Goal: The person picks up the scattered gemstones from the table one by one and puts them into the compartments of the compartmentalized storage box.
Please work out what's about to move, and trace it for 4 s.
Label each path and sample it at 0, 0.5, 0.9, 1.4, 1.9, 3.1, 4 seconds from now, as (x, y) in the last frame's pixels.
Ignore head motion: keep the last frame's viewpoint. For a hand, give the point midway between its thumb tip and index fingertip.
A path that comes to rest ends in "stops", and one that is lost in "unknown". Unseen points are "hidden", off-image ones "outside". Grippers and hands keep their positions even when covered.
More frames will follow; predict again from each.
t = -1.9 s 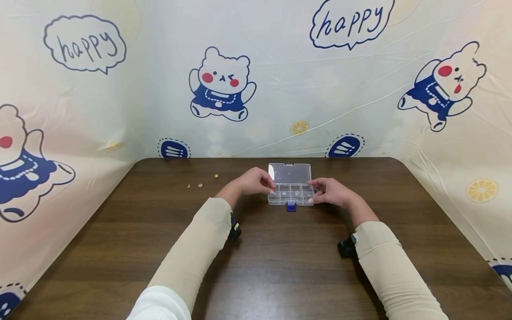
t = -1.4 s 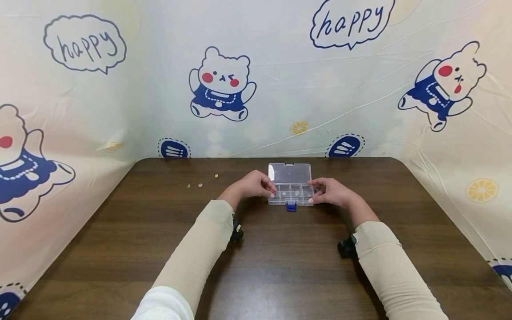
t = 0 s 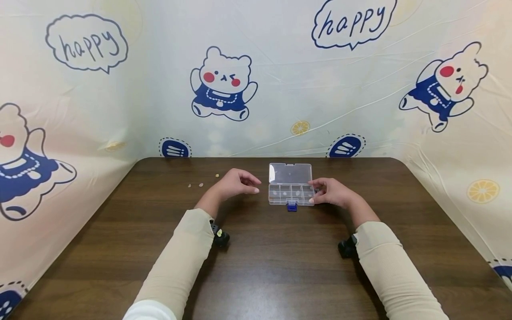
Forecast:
left hand: (251, 188) (244, 186) (238, 187) (231, 189) (220, 190) (196, 188) (184, 184)

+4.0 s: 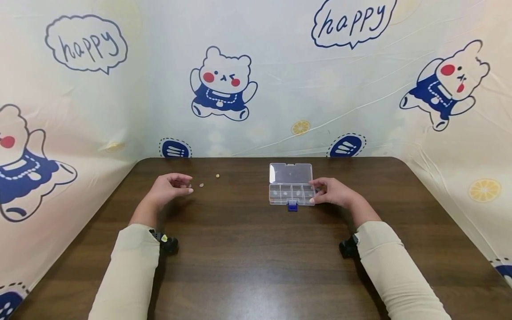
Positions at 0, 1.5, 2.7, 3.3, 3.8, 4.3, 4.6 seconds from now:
small pale gemstone: (190, 186) (190, 186) (191, 188) (195, 186) (200, 186) (205, 186) (208, 186)
left hand: (184, 185) (183, 188) (182, 189) (186, 188) (191, 188) (196, 188) (200, 188)

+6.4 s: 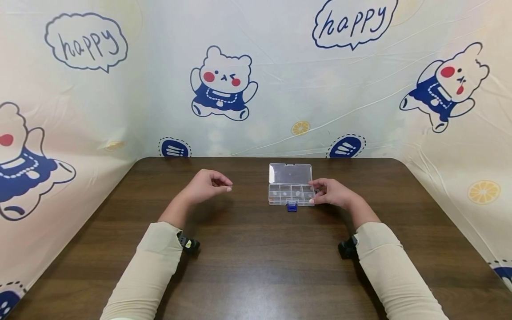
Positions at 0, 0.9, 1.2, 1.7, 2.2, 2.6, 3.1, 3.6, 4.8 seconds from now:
small pale gemstone: (231, 187) (242, 187) (247, 187) (257, 189) (267, 192) (273, 192) hidden hidden hidden
left hand: (223, 189) (234, 189) (240, 189) (249, 191) (260, 194) (265, 194) (271, 192) stops

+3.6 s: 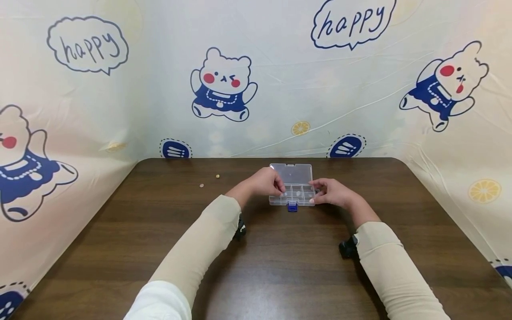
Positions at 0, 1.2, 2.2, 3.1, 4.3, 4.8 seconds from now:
left hand: (275, 194) (274, 192) (260, 190) (247, 189) (229, 186) (221, 186)

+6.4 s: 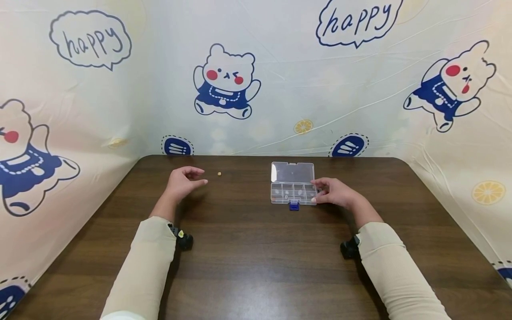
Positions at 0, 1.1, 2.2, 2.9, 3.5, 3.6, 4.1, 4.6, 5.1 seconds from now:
pale pink gemstone: (203, 183) (203, 183) (204, 184) (206, 185) (205, 181) (206, 181) (211, 180) (219, 179) (225, 180)
left hand: (196, 177) (195, 184) (195, 186) (196, 186) (197, 183) (197, 183) (202, 181) (210, 181) (217, 182)

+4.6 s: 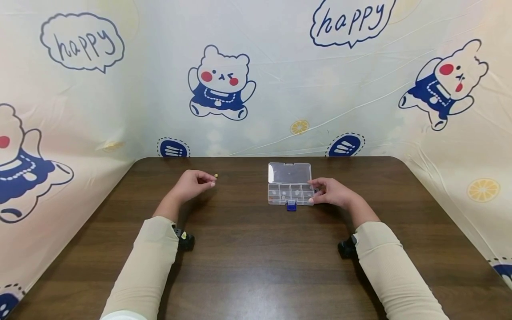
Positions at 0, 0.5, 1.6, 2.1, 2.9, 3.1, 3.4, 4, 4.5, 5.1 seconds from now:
pale pink gemstone: (215, 181) (222, 182) (236, 184) (242, 187) (254, 188) (258, 189) (264, 191) (277, 191) (285, 191) (288, 190)
left hand: (206, 183) (213, 184) (228, 186) (234, 189) (247, 191) (250, 193) (256, 193) (270, 195) (277, 193) (281, 193)

